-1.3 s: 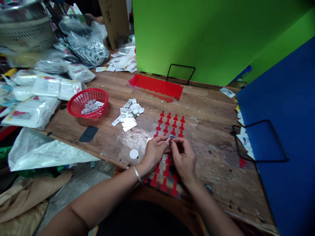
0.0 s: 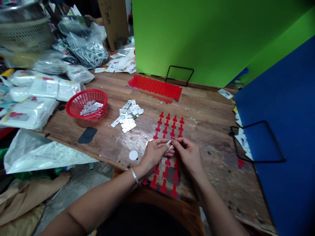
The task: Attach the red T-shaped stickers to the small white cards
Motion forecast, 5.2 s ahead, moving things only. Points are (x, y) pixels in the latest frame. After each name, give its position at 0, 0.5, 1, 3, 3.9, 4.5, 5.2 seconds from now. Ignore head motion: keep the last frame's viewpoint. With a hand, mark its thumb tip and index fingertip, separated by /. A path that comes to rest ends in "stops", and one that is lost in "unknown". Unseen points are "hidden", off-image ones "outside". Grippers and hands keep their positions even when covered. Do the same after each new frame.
clear sheet of red T-shaped stickers: (168, 150) (168, 150) (168, 150) (181, 136) (179, 135) (181, 137) (181, 140)
red T-shaped sticker: (172, 140) (175, 134) hidden hidden hidden hidden hidden
left hand: (174, 145)/(172, 142) (169, 134)/(169, 131) unknown
right hand: (172, 140)/(173, 143) (181, 135)/(176, 143) (182, 135)/(177, 143) (194, 140)/(195, 129) (191, 147)/(191, 142) (189, 151)/(189, 141) (193, 148)/(191, 147)

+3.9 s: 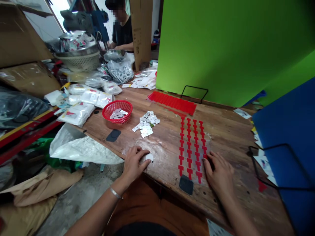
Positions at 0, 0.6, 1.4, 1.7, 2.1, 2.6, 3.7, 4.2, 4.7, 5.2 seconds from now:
small white card: hidden hidden (153, 119) (160, 139) (174, 157) (167, 158) (164, 145) (178, 140) (179, 141) (181, 144)
red T-shaped sticker: hidden hidden hidden hidden (181, 153) (181, 153) (181, 153) (181, 153) (182, 152) (191, 154)
left hand: (149, 159)/(149, 152) (147, 116)/(145, 114) (153, 119)/(150, 120) (162, 143)/(159, 137) (167, 157)/(173, 154) (169, 151)/(166, 153) (164, 147)/(163, 147) (180, 142)/(178, 140) (179, 144)/(180, 142) (183, 148)/(183, 144)
right hand: (205, 159)/(205, 155) (202, 163)/(203, 154) (206, 160)/(204, 160) (206, 160)/(205, 158) (179, 153)/(178, 161) (171, 161)/(167, 164) (189, 154)/(187, 154) (183, 151)/(182, 153) (184, 153)/(182, 156) (189, 155)/(193, 156)

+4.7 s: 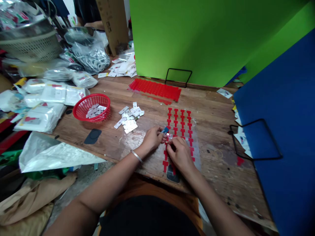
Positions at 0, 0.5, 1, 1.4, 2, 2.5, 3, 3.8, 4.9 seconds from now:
small white card: (164, 131) (166, 135) (167, 143) (168, 143) (168, 142) (169, 145) (171, 145) (144, 130) hidden
red T-shaped sticker: (168, 142) (175, 146) (171, 145) (171, 145) (169, 145) (171, 144) (174, 143) (146, 129) hidden
left hand: (165, 134)/(166, 132) (168, 139)/(167, 135) (171, 149)/(169, 143) (171, 150)/(171, 144) (170, 147)/(168, 144) (174, 148)/(170, 145) (175, 149)/(173, 145) (141, 131)/(144, 128) (155, 149)/(153, 149)
right hand: (169, 144)/(167, 146) (173, 146)/(177, 146) (169, 145)/(174, 144) (169, 146)/(174, 145) (170, 148)/(170, 147) (175, 143)/(175, 145) (174, 144)/(178, 142) (172, 144)/(170, 143) (164, 147)/(160, 145)

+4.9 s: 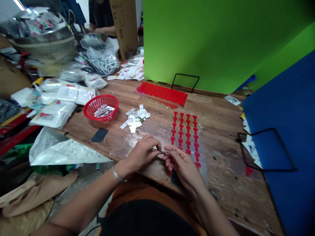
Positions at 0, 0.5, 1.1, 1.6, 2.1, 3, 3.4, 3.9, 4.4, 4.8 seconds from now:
small white card: (162, 153) (161, 143) (159, 146) (173, 141) (172, 141) (175, 146) (177, 146) (177, 147) (179, 148) (178, 151)
red T-shaped sticker: hidden (180, 150) (180, 150) (181, 151) (190, 149) (182, 148) (181, 147) (181, 147) (182, 147) (182, 149)
left hand: (160, 151)/(159, 151) (163, 147)/(164, 149) (157, 147)/(159, 147) (176, 143)/(174, 142) (174, 145)/(174, 142) (183, 153)/(182, 146) (181, 152)/(180, 147) (184, 150)/(181, 148) (185, 152)/(183, 150) (186, 154)/(183, 152)
right hand: (170, 150)/(166, 148) (167, 154)/(167, 150) (184, 150)/(181, 150) (182, 149)/(179, 149) (188, 149)/(191, 149) (179, 148)/(184, 147) (179, 149)/(183, 148) (185, 146)/(185, 148) (185, 147)/(185, 149) (182, 148)/(183, 146)

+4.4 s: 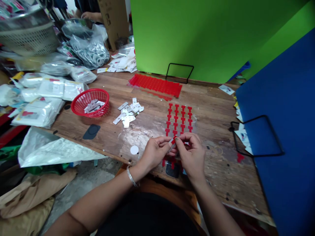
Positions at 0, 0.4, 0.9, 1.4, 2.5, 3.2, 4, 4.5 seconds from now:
small white card: (172, 140) (172, 143) (158, 141) hidden hidden hidden hidden hidden
red T-shaped sticker: (174, 139) (174, 141) (159, 138) hidden hidden hidden hidden hidden
small white card: hidden hidden hidden hidden (137, 123) (147, 134) (148, 135) (159, 149)
left hand: (178, 143)/(177, 142) (178, 146)/(176, 144) (159, 140)/(160, 138) (116, 116)/(116, 114) (136, 126)/(134, 125) (173, 147)/(173, 146) (147, 136)/(146, 135) (159, 145)/(160, 148)
right hand: (178, 138)/(179, 140) (175, 140)/(177, 138) (170, 141)/(169, 137) (169, 142)/(168, 143) (180, 141)/(177, 154) (171, 147)/(173, 164) (167, 147)/(165, 152) (169, 149)/(164, 149)

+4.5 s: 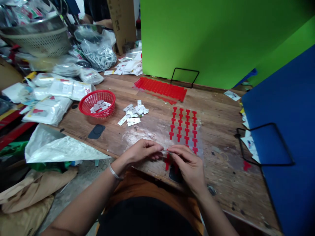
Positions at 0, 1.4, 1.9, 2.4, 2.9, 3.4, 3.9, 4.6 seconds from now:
small white card: (164, 151) (179, 139) (177, 138) (180, 142) (178, 145) (179, 145) (180, 145) (182, 148)
red T-shaped sticker: (188, 148) (188, 148) (188, 148) (194, 148) (182, 147) stops
left hand: (163, 148)/(164, 151) (178, 139)/(176, 140) (175, 139)/(174, 139) (180, 145)/(179, 141) (181, 152)/(180, 144) (183, 152)/(181, 146) (182, 148)/(179, 146) (186, 151)/(183, 147)
right hand: (173, 153)/(168, 152) (189, 147)/(188, 148) (189, 148)/(186, 149) (190, 148)/(196, 148) (180, 147)/(185, 147) (180, 148)/(185, 147) (180, 148)/(183, 148) (188, 146)/(188, 148)

